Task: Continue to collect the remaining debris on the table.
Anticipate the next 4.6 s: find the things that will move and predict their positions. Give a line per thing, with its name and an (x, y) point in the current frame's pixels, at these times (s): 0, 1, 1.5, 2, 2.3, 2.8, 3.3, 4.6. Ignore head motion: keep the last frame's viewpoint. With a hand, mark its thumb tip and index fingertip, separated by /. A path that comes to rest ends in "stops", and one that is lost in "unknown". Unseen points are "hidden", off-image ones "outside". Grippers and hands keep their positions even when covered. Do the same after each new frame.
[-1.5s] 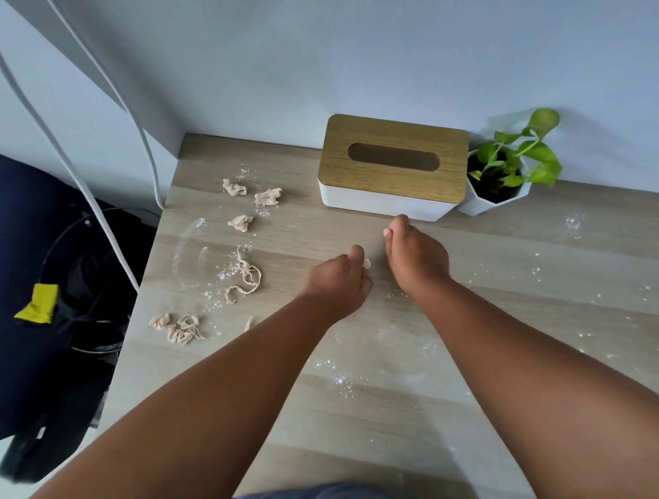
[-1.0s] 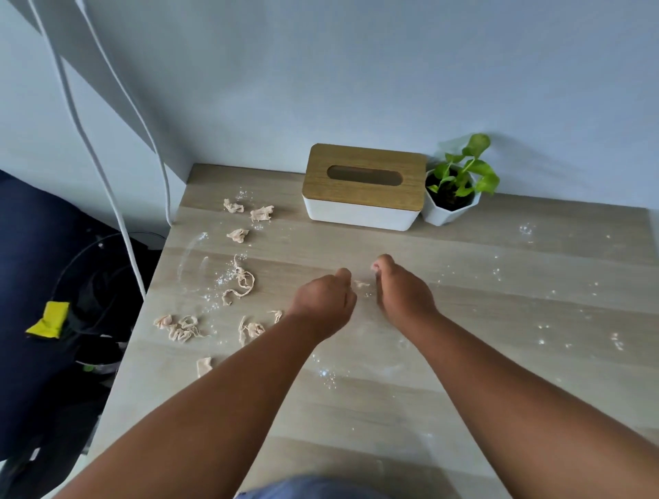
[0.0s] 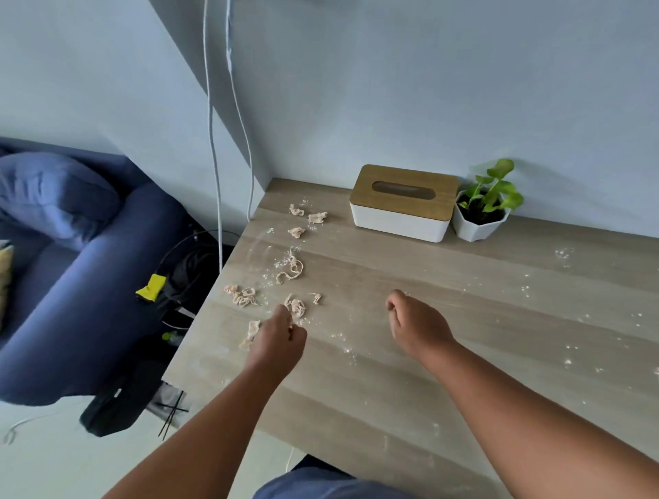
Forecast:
beige string clump: (295, 307) (295, 307) (303, 302) (313, 285) (311, 291) (322, 294) hidden hidden
left hand: (292, 329)/(284, 332) (233, 330)/(239, 325) (253, 343)/(255, 332) (232, 307)/(239, 301) (232, 293)/(225, 293) (243, 299)/(226, 289) (246, 291)/(240, 289) (230, 292)/(225, 292)
right hand: (394, 309)/(391, 311) (288, 313)/(318, 300) (309, 304)/(314, 300) (315, 288)/(319, 292) (315, 277)/(317, 299) (331, 286)/(335, 287) (331, 269)/(337, 279) (310, 277)/(315, 290)

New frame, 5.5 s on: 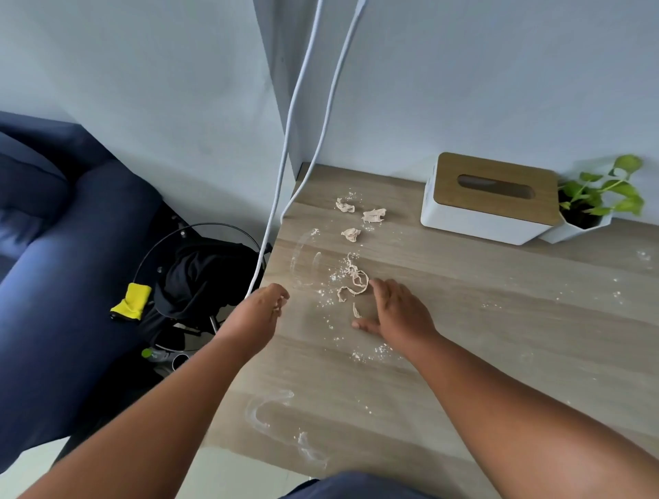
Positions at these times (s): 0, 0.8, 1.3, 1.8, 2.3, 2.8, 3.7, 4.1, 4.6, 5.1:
small beige paper wad: (351, 235) (355, 232) (338, 234) (323, 259) (319, 266) (320, 263) hidden hidden hidden hidden
looped beige string: (354, 280) (353, 282) (371, 277) (401, 285) (402, 285) hidden hidden hidden hidden hidden
left hand: (270, 305)/(284, 299) (358, 232)/(352, 223) (337, 232)/(331, 233) (315, 258)/(321, 256) (326, 267)/(315, 266) (314, 270)/(330, 272) (327, 228)/(337, 232) (347, 214)/(343, 206) (346, 208)/(341, 207) (338, 213)/(333, 209)
right hand: (353, 321)/(374, 280) (364, 295)/(368, 280) (380, 295)/(379, 291) (405, 289)/(404, 287) (402, 288)/(410, 290) (395, 261)/(403, 276) (394, 238)/(391, 242) (381, 215)/(384, 213) (377, 218)/(379, 211) (394, 223)/(389, 213)

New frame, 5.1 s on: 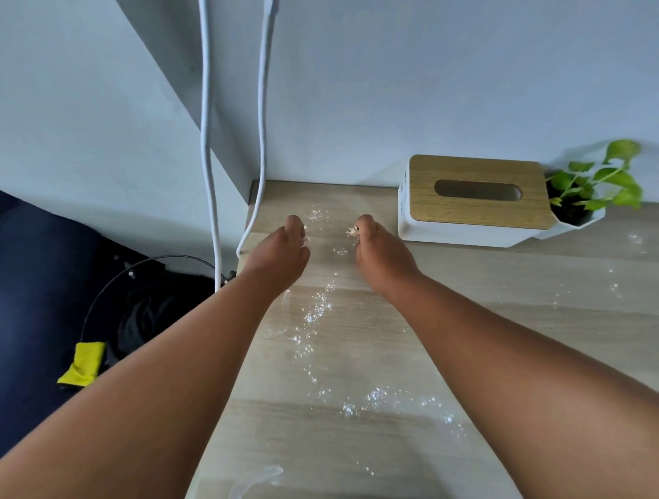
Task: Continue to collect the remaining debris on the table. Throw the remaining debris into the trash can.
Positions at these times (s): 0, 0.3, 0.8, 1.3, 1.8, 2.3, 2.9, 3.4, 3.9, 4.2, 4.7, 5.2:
curled beige paper scrap: (305, 241) (300, 253) hidden hidden hidden outside outside outside outside outside outside outside
crumpled beige paper scrap: (353, 233) (362, 247) hidden hidden hidden outside outside outside outside outside outside outside
left hand: (301, 242)/(295, 237) (295, 255)/(294, 264) (282, 321)/(291, 327) (292, 350)/(307, 353) (365, 397)/(375, 403) outside outside outside outside outside outside outside
right hand: (369, 243)/(361, 233) (366, 250)/(367, 256) (379, 307)/(378, 317) (425, 351)/(425, 364) (515, 411)/(510, 428) outside outside outside outside outside outside outside

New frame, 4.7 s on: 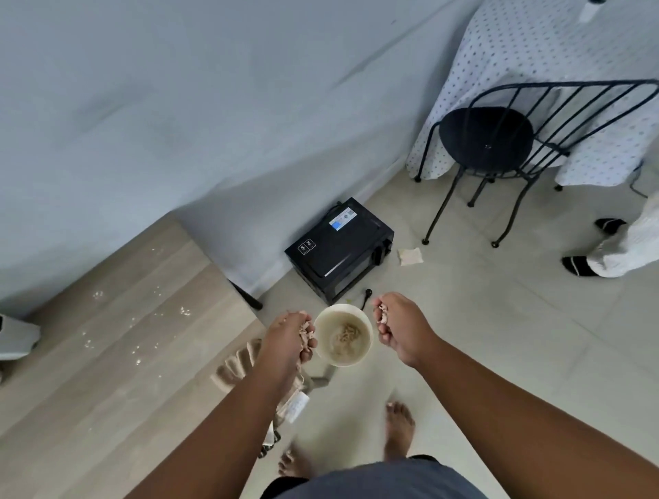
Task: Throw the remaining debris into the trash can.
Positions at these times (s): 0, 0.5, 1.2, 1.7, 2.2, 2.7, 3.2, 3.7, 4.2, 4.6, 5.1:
curled beige paper scrap: (306, 335) (345, 342) (365, 346) (353, 347) (342, 349) (340, 342) hidden hidden hidden hidden hidden
crumpled beige paper scrap: (383, 313) (400, 317) (380, 333) (373, 333) (362, 328) (355, 327) hidden hidden hidden hidden hidden
left hand: (302, 319)/(310, 321) (341, 331)/(347, 329) (358, 336)/(363, 335) (350, 341)/(351, 339) (343, 351)/(335, 344) (342, 341)/(332, 337) (337, 337)/(328, 338) (339, 335)/(340, 332) (341, 319)/(346, 319) (303, 341)/(304, 342) (150, 406)/(155, 403)
right hand: (383, 310)/(374, 306) (398, 314)/(391, 311) (376, 327)/(372, 328) (367, 325)/(364, 325) (360, 333)/(360, 327) (354, 331)/(358, 326) (357, 327)/(354, 324) (366, 324)/(363, 321) (363, 314)/(359, 311) (332, 315)/(327, 312) (203, 364)/(196, 364)

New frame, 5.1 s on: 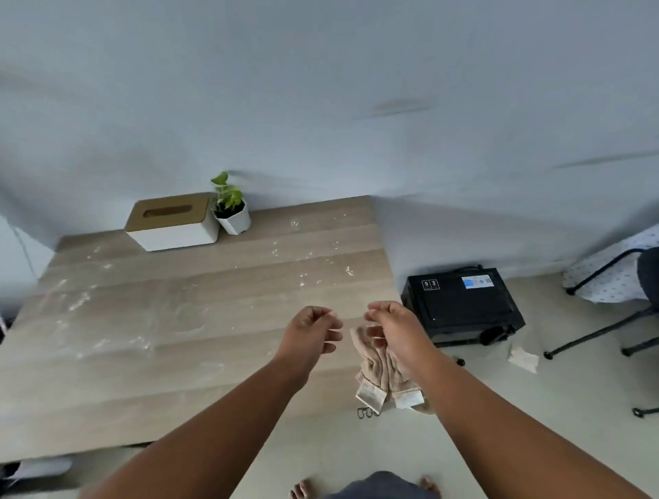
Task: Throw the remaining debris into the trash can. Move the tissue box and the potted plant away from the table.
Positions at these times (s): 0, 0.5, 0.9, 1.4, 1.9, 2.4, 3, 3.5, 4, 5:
green plant in white pot: (231, 210) (231, 210) (231, 210) (231, 210) (231, 210) (231, 210) (228, 209) (228, 211) (234, 211) (314, 198)
left hand: (332, 315)/(333, 316) (215, 298)/(219, 298) (197, 294)/(200, 294) (183, 262)/(183, 262) (191, 210)/(192, 203) (195, 215)/(196, 203) stops
right hand: (373, 313)/(368, 309) (273, 300)/(271, 296) (253, 284)/(251, 282) (237, 252)/(240, 247) (226, 228)/(244, 218) (221, 229)/(252, 211) (218, 225)/(234, 206) (216, 222)/(243, 210) (223, 224)/(248, 213) (298, 211)/(324, 203)

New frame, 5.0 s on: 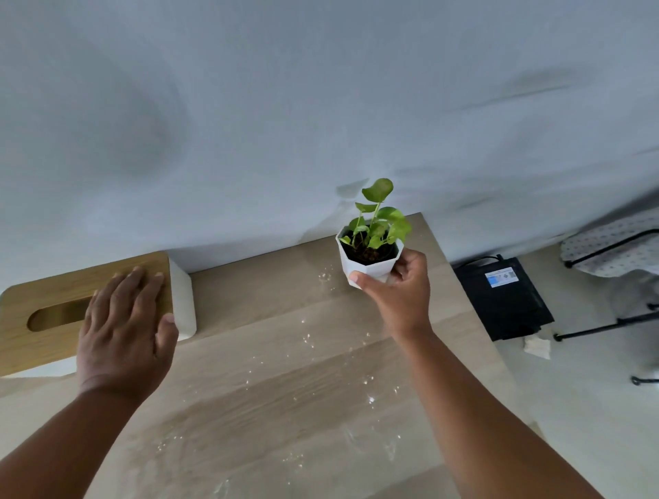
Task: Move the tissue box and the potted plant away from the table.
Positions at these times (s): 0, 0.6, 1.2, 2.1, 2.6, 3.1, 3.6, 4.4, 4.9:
white tissue box with wooden lid: (93, 314) (93, 314) (93, 314) (93, 314) (93, 314) (108, 310) (111, 308) (259, 274) (321, 258)
green plant in white pot: (372, 245) (418, 224) stops
left hand: (164, 315)/(150, 280) (159, 317)/(146, 274) (155, 322)/(145, 278) (166, 309)/(157, 275) (36, 358)/outside (30, 362)/outside (42, 366)/(2, 322) (228, 323)/(188, 279) (305, 300)/(271, 258)
right hand: (353, 275)/(390, 253) (391, 241)/(429, 236) (387, 244)/(427, 236) (303, 306)/(341, 280) (140, 353)/(197, 293) (96, 354)/(169, 293) (119, 343)/(181, 287) (294, 306)/(334, 255) (366, 281)/(395, 236)

